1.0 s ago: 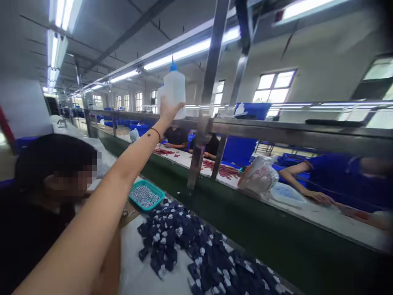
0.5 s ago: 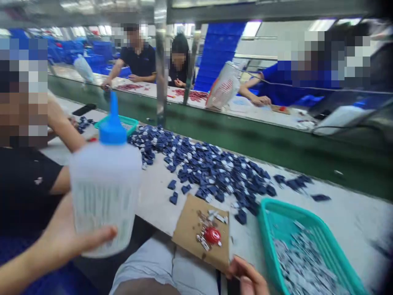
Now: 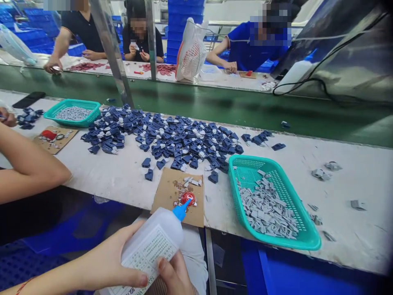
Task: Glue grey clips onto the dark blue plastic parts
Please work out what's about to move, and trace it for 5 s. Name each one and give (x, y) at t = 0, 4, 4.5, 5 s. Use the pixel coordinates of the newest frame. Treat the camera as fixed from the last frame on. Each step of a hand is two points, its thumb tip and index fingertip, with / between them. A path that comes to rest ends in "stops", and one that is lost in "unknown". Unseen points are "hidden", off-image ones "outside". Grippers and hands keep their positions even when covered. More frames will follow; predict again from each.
dark blue plastic part: hidden (224, 115) (206, 109) (160, 181)
small grey clip: hidden hidden (246, 185) (233, 187)
left hand: (143, 285)/(158, 227) (232, 114)/(231, 113) (216, 111)/(210, 109) (162, 182)/(161, 173)

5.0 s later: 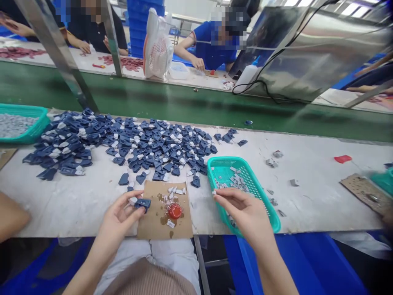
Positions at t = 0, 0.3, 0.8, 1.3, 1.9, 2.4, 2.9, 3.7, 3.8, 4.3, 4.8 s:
dark blue plastic part: (142, 202) (145, 216) (152, 218) (157, 220) (156, 240) outside (168, 250) (147, 108) (149, 111) (136, 108) (136, 108)
dark blue plastic part: (249, 123) (249, 123) (249, 123) (249, 123) (249, 123) (249, 123) (249, 123) (249, 123) (249, 123) (249, 123) (190, 115)
small grey clip: (214, 193) (180, 210) (175, 207) (164, 219) (164, 244) (172, 250) (180, 256) hidden hidden hidden hidden
left hand: (145, 205)/(142, 192) (147, 218)/(143, 211) (151, 221)/(149, 214) (162, 225)/(158, 216) (162, 244)/(159, 236) outside (176, 256)/(183, 249) (151, 106)/(148, 107) (153, 107)/(150, 108) (198, 114)/(197, 111) (200, 114)/(198, 109)
right hand: (213, 195)/(212, 194) (183, 210)/(178, 212) (176, 209)/(174, 211) (164, 222)/(162, 222) (160, 241)/(161, 232) outside/(135, 281) (191, 230)/(170, 213) (232, 187)/(228, 192) (232, 188)/(230, 193) (231, 185)/(225, 184) (232, 184)/(227, 184)

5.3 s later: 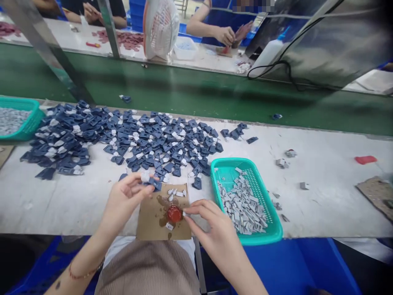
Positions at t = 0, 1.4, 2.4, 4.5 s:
dark blue plastic part: (152, 182) (154, 220) (153, 226) hidden
small grey clip: (184, 214) (165, 221) (172, 229) hidden
left hand: (155, 184)/(154, 178) (165, 223)/(166, 215) (168, 227)/(168, 220) unknown
right hand: (191, 213)/(185, 215) (165, 222)/(164, 221) (170, 207)/(158, 204) (238, 192)/(229, 192)

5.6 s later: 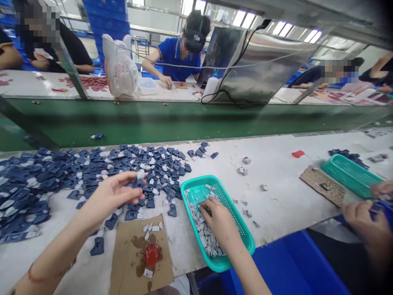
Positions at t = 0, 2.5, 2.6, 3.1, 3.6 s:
dark blue plastic part: (138, 182) hidden outside (119, 283) (119, 289)
small grey clip: hidden (146, 257) (143, 258) (132, 271) outside
right hand: (203, 206)/(199, 207) (150, 258)/(147, 256) (149, 257)/(143, 259) (128, 274)/(133, 266) outside

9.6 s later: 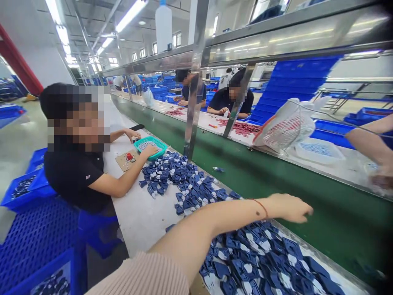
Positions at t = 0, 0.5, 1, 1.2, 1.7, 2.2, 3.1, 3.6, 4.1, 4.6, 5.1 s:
dark blue plastic part: hidden (374, 270) (329, 248) (295, 287) outside outside outside outside outside outside outside
left hand: (308, 220)/(308, 218) (391, 286)/(390, 276) (352, 245)/(354, 250) (317, 291)/(313, 287) outside outside outside outside outside outside outside

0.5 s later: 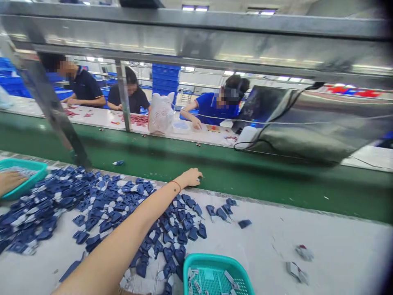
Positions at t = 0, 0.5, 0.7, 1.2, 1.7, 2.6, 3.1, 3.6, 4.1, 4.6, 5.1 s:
dark blue plastic part: (200, 178) (180, 181) (156, 225) outside outside outside outside outside outside outside outside
left hand: (203, 181)/(203, 177) (184, 174)/(187, 175) (163, 217)/(164, 216) outside outside outside outside outside outside outside outside

